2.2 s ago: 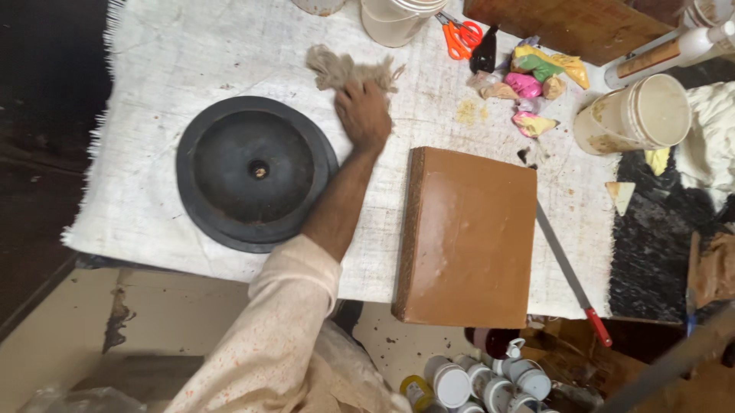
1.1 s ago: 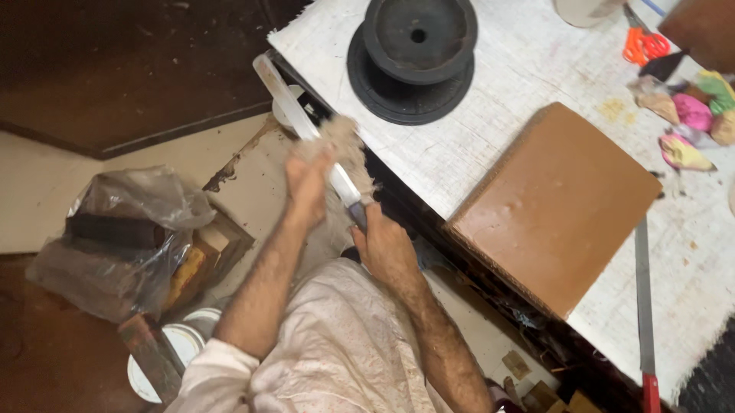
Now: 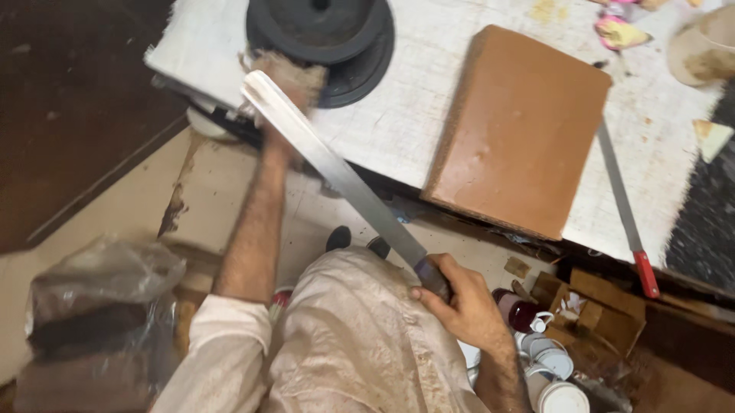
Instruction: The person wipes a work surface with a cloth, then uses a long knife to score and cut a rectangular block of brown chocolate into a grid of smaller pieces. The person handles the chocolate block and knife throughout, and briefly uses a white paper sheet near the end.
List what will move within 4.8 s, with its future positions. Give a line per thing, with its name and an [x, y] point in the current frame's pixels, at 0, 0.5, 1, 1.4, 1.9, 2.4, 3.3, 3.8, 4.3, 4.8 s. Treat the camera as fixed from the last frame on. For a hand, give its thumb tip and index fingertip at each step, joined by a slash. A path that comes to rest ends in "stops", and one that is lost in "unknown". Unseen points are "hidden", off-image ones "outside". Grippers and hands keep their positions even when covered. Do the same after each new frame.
frayed beige cloth rag: [285, 83] [312, 98] [293, 99] stops
long knife with dark handle: [342, 181] outside [653, 172] [527, 116] [500, 87] [493, 83] [492, 90] [491, 92] [493, 86] [484, 101]
left hand: [282, 80]/[266, 69] [343, 136]/[337, 97] [423, 216]/[423, 196] [437, 211]/[441, 200] [432, 207]/[432, 199] [431, 206]/[429, 200] [431, 198]/[428, 197] [428, 198]/[425, 197] [423, 200]/[423, 201] [427, 196]/[427, 193]
right hand: [413, 293]/[426, 267] [598, 306]/[613, 280] [563, 255]/[570, 250] [489, 195]/[490, 199] [471, 145]/[481, 147] [466, 136]/[475, 143] [467, 136]/[472, 147] [466, 134]/[473, 147] [468, 129]/[478, 141] [461, 142]/[470, 154]

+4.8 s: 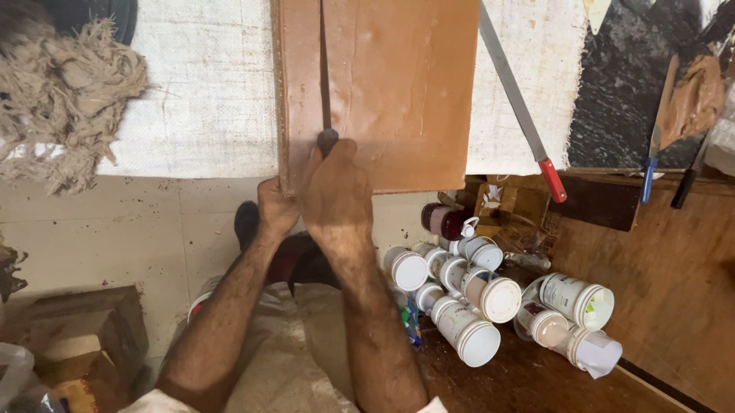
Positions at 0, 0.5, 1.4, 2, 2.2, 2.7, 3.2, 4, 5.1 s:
long knife with dark handle: [325, 71] [324, 87] [326, 170] [326, 202] [329, 188] [325, 244] [439, 211] [360, 51] [402, 55]
left hand: [309, 186]/[308, 183] [311, 182]/[308, 180] [318, 184]/[318, 187] [317, 192]/[317, 186] [320, 189]/[317, 188] [315, 195]/[317, 185] [326, 196]/[322, 177] [327, 203]/[320, 184] [326, 200]/[315, 193]
right hand: [312, 137]/[331, 146] [315, 163]/[335, 169] [314, 240]/[335, 240] [315, 270]/[334, 271] [314, 280]/[331, 281] [319, 355]/[336, 353] [404, 333]/[409, 327] [345, 139]/[360, 143] [386, 126]/[394, 133]

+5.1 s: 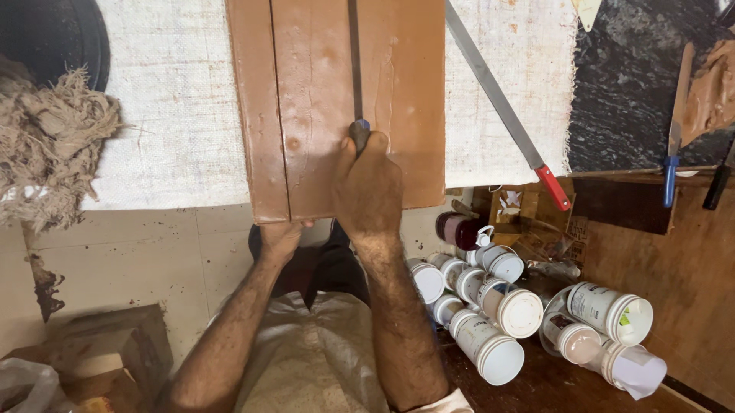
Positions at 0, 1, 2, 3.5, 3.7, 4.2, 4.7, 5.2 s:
long knife with dark handle: [356, 67] [416, 62] [337, 54] [314, 72] [312, 80] [320, 106] [317, 153] [317, 173]
left hand: [313, 215]/[303, 208] [301, 209]/[291, 202] [306, 211]/[303, 212] [311, 212]/[309, 211] [313, 212]/[308, 209] [314, 208]/[308, 194] [316, 203]/[308, 188] [314, 204]/[312, 198]
right hand: [347, 140]/[359, 146] [403, 130]/[407, 139] [333, 131]/[347, 133] [299, 128]/[326, 137] [299, 131]/[327, 140] [311, 164]/[332, 168] [309, 212]/[333, 200] [312, 249]/[333, 250]

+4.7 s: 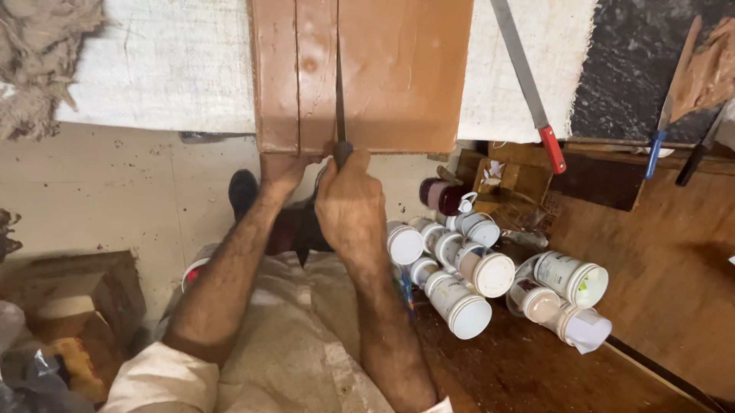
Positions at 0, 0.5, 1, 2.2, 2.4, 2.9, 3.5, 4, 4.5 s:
long knife with dark handle: [340, 80] [339, 102] [338, 159] [457, 194] [437, 98] outside outside outside outside
left hand: [318, 147]/[311, 130] [320, 146]/[319, 138] [324, 145]/[319, 142] [332, 155]/[323, 132] [335, 164]/[332, 147] [337, 164]/[335, 150] [336, 164]/[331, 147] [332, 160]/[329, 147] [331, 159]/[328, 147]
right hand: [327, 145]/[351, 136] [327, 186]/[348, 190] [326, 219]/[344, 221] [425, 333]/[433, 325] [411, 205]/[419, 207] [376, 66]/[389, 78] [379, 63]/[391, 73] [370, 57]/[383, 75] [365, 53]/[380, 70]

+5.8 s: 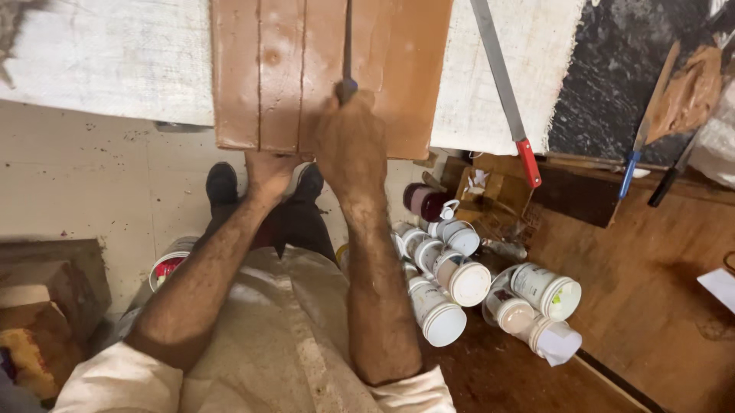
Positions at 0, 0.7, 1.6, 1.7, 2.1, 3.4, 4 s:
long knife with dark handle: [348, 48] [347, 131] [335, 160] [339, 159] [328, 177] outside outside
left hand: [313, 151]/[299, 130] [317, 159]/[308, 140] [315, 161]/[306, 145] [314, 159]/[307, 146] [313, 156]/[304, 140] [331, 163]/[325, 150] [332, 164]/[325, 150]
right hand: [330, 112]/[345, 120] [330, 193]/[347, 196] [321, 228]/[339, 230] [321, 232]/[338, 232] [316, 251]/[332, 251] [376, 43]/[382, 56] [378, 39]/[380, 53]

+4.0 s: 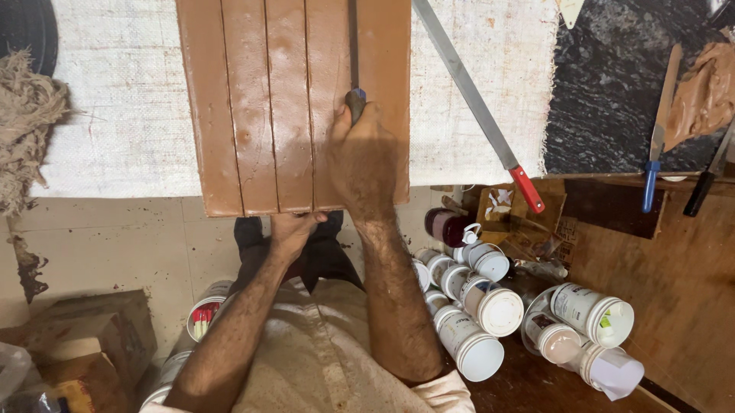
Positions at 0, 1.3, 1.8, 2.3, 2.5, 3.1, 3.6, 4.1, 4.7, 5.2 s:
long knife with dark handle: [353, 53] [353, 59] [350, 79] [348, 117] [353, 145] [350, 184] [351, 209] [343, 204] [443, 253] [403, 69]
left hand: [328, 215]/[321, 202] [331, 212]/[323, 202] [328, 211]/[318, 198] [330, 207]/[324, 198] [332, 205]/[325, 194] [332, 206]/[323, 195] [331, 202]/[325, 193] [331, 203]/[322, 191] [349, 211]/[346, 206] [357, 204]/[354, 196]
right hand: [345, 107]/[352, 117] [342, 108]/[352, 119] [341, 122]/[350, 128] [341, 158]/[354, 166] [341, 194]/[355, 186] [342, 246]/[360, 247] [340, 270]/[357, 271] [333, 261]/[349, 261] [421, 377]/[429, 365] [389, 142]/[397, 149]

